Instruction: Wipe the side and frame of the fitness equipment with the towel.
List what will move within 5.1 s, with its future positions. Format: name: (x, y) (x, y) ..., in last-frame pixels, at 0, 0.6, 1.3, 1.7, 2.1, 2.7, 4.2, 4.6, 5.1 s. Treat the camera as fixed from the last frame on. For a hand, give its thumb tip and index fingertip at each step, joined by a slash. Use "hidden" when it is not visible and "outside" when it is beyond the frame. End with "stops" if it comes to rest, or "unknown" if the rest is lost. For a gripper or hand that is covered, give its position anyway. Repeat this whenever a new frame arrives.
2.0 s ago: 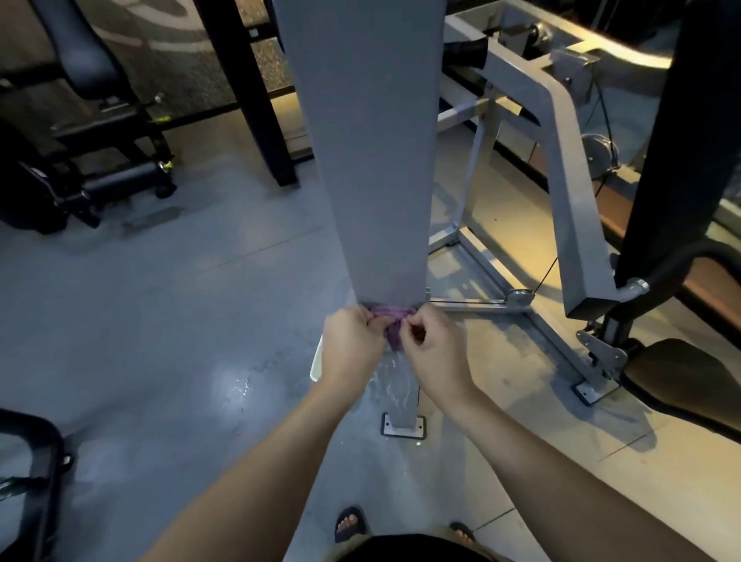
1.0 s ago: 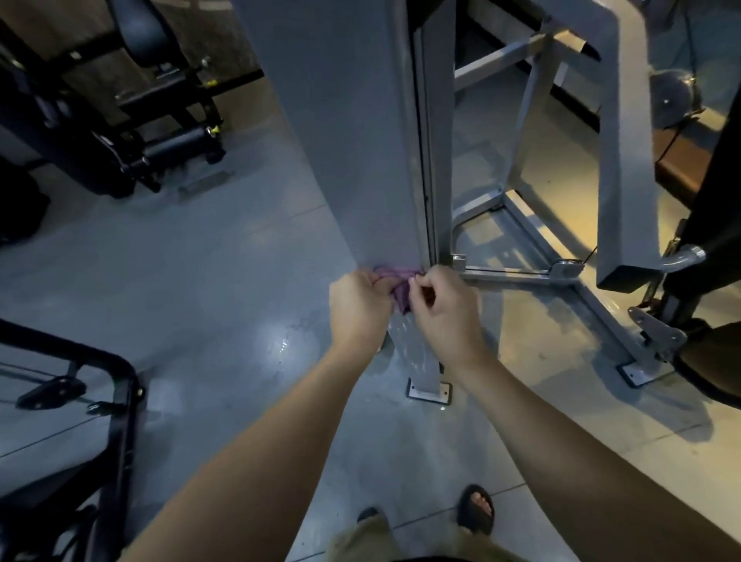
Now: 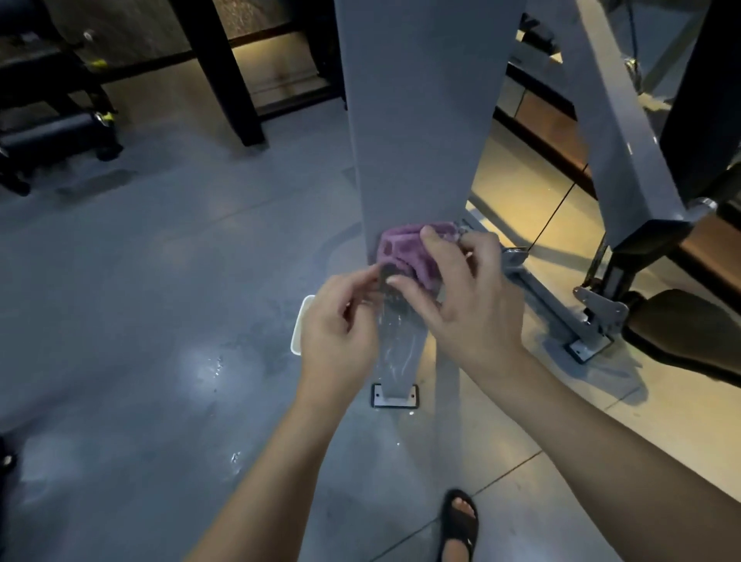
small purple towel: (413, 251) (400, 238) (393, 242) (379, 281) (373, 279) (393, 300) (415, 264) (418, 302) (420, 293)
left hand: (357, 305)/(378, 272) (324, 324)/(340, 300) (365, 291)/(367, 268) (375, 298)/(369, 268) (371, 295)/(369, 267) (372, 303)/(368, 269) (340, 268)/(372, 263) (344, 273)/(377, 280) (343, 270)/(374, 277)
right hand: (406, 267)/(432, 232) (404, 261)/(387, 232) (383, 261)/(388, 234) (371, 295)/(378, 276) (372, 291)/(384, 271) (403, 309)/(399, 303) (422, 270)/(435, 263) (422, 305)/(431, 298) (425, 295)/(430, 289)

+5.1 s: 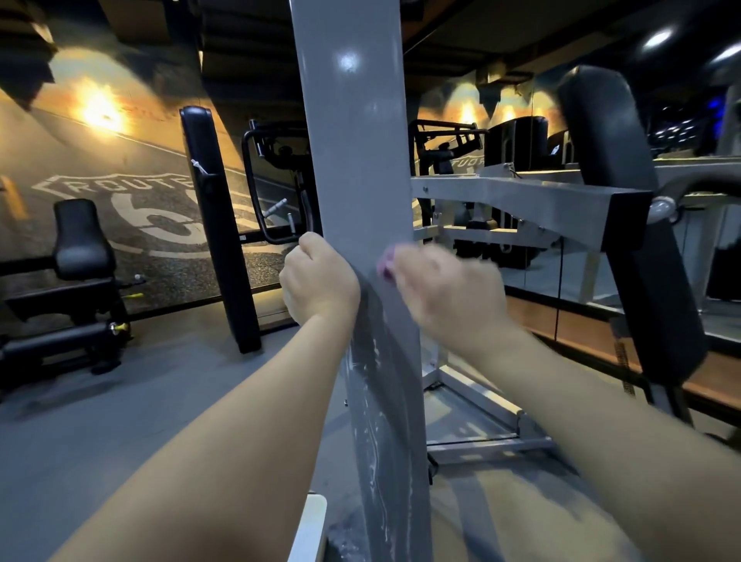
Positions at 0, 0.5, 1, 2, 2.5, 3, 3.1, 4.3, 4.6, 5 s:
small purple towel: (389, 262) (388, 321) (387, 314) (387, 304) (379, 234) (365, 267) (358, 253) (349, 342) (345, 304) (328, 257)
left hand: (296, 240)/(334, 256) (298, 241)/(337, 258) (297, 240)/(338, 254) (300, 241)/(337, 263) (301, 241)/(338, 262) (299, 249)/(329, 266) (308, 286)/(326, 302) (371, 386)/(342, 348) (371, 384)/(343, 353) (372, 383)/(347, 359)
right hand: (395, 257)/(401, 261) (395, 319)/(401, 321) (390, 314)/(398, 314) (390, 295)/(404, 306) (386, 247)/(381, 235) (377, 279)/(377, 269) (367, 255)/(374, 253) (370, 358)/(353, 344) (354, 321)/(348, 307) (334, 271)/(333, 259)

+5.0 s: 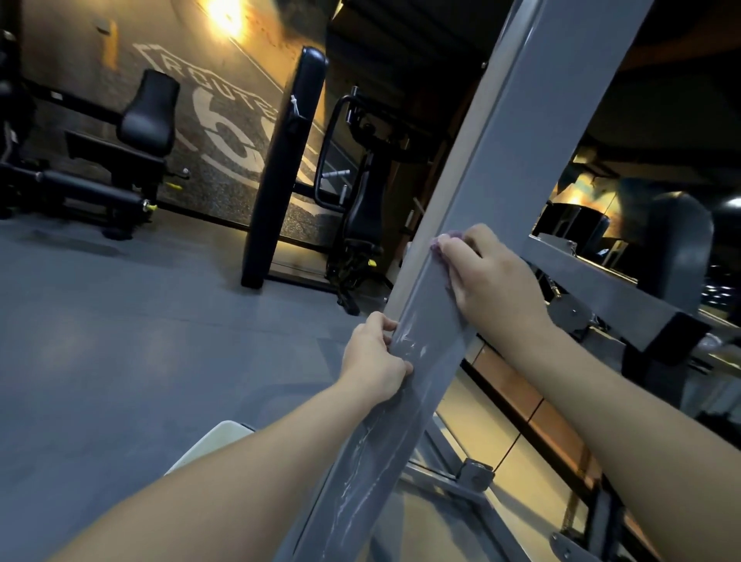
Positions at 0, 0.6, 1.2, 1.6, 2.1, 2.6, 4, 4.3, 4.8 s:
small purple towel: (442, 242) (430, 255) (426, 302) (406, 348) (398, 380) (380, 414) (396, 428) (405, 438) outside
left hand: (409, 360)/(398, 330) (409, 360)/(397, 327) (379, 403)/(381, 383) (364, 414)/(390, 385) (358, 414)/(389, 388) (344, 410)/(374, 385) (367, 417)/(378, 379) (352, 445)/(357, 403) outside
right hand: (443, 255)/(444, 245) (434, 272)/(428, 253) (430, 309)/(428, 297) (413, 363)/(408, 350) (409, 394)/(404, 384) (403, 424)/(390, 415) (405, 452)/(400, 426) (405, 456)/(399, 439) outside

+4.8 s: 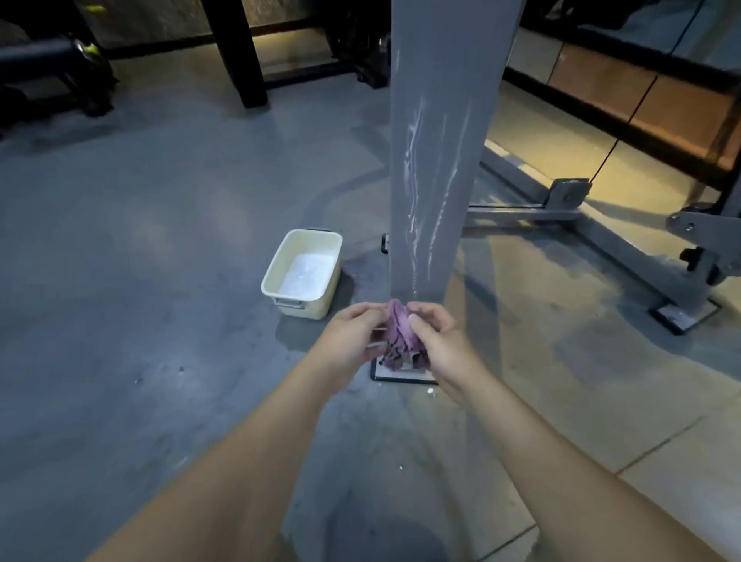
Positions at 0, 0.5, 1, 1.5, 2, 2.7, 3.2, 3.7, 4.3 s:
small purple towel: (401, 334) (391, 350) (390, 342) (396, 354) (389, 331) (421, 290) (434, 323) (418, 319) (414, 313)
left hand: (386, 318)/(395, 314) (381, 336)/(385, 349) (377, 323)/(376, 336) (394, 336)/(392, 347) (379, 301)/(374, 312) (408, 295)/(407, 284) (403, 305)/(404, 288) (399, 248)/(384, 275) (398, 251)/(387, 273)
right hand: (410, 315)/(406, 309) (397, 348)/(402, 342) (422, 311)/(412, 313) (411, 317)/(422, 282) (401, 319)/(407, 335) (428, 284)/(421, 273) (444, 318)/(444, 315) (421, 324)/(421, 322) (413, 317)/(412, 308)

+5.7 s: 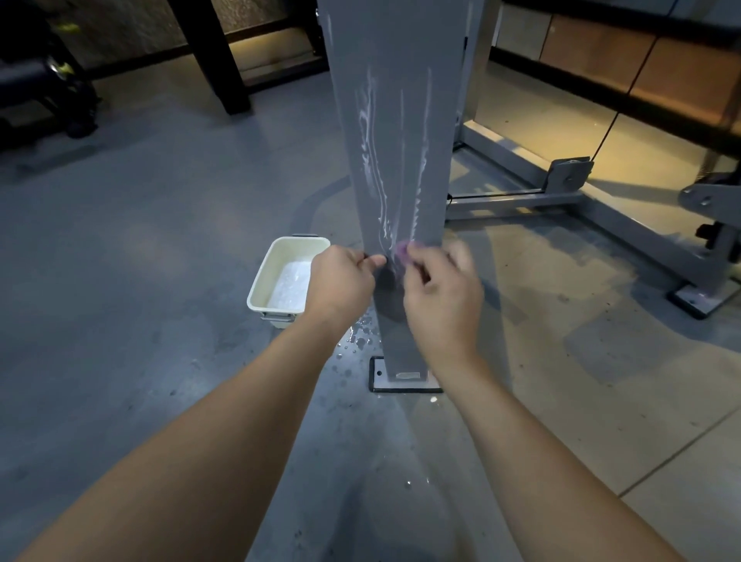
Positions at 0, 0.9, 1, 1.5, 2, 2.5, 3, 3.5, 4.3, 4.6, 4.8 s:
small purple towel: (404, 253) (412, 224) (419, 183) (413, 212) (422, 135) (420, 147) (430, 11) (423, 128) (389, 128) (388, 133) (371, 73)
left hand: (376, 256)/(363, 284) (377, 180)/(361, 165) (379, 175)/(360, 166) (377, 161)/(349, 180) (367, 168)/(342, 187) (370, 161)/(343, 177) (366, 143)/(332, 148) (365, 146)/(332, 148) (362, 181)/(340, 201) (365, 188)/(340, 207) (365, 187)/(340, 204)
right hand: (415, 260)/(409, 254) (422, 232)/(410, 219) (430, 190)/(422, 182) (416, 210)/(403, 205) (430, 139)/(423, 137) (424, 150)/(410, 143) (454, 22)/(435, 16) (439, 142)/(425, 134) (401, 147)/(381, 131) (398, 153)/(378, 137) (383, 91)/(373, 82)

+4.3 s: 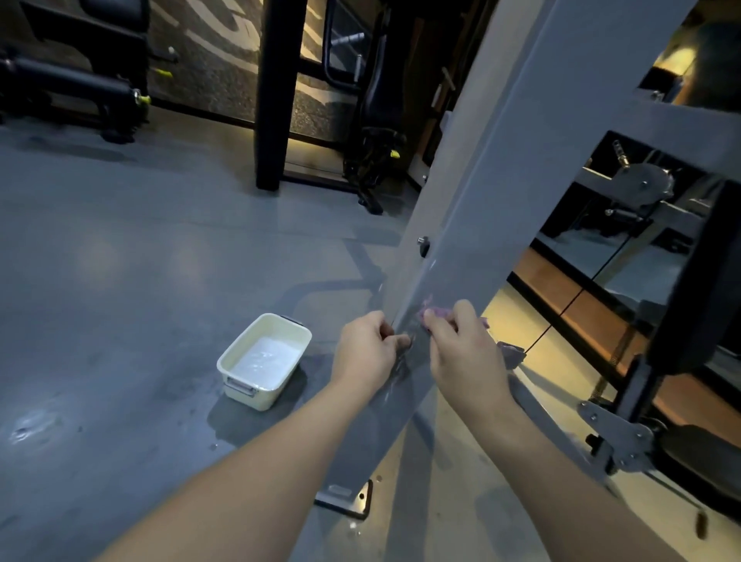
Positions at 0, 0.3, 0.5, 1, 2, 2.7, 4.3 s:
small purple towel: (438, 316) (437, 319) (443, 289) (427, 318) (437, 291) (447, 254) (423, 326)
left hand: (405, 334)/(386, 340) (404, 338)/(385, 344) (404, 337)/(386, 342) (401, 340)/(385, 344) (397, 342)/(385, 342) (395, 342)/(384, 344) (390, 363)/(372, 366)
right hand: (441, 329)/(433, 316) (438, 332)/(430, 319) (446, 301)/(441, 293) (431, 331)/(426, 327) (432, 307)/(423, 290) (448, 268)/(439, 250) (418, 339)/(420, 319)

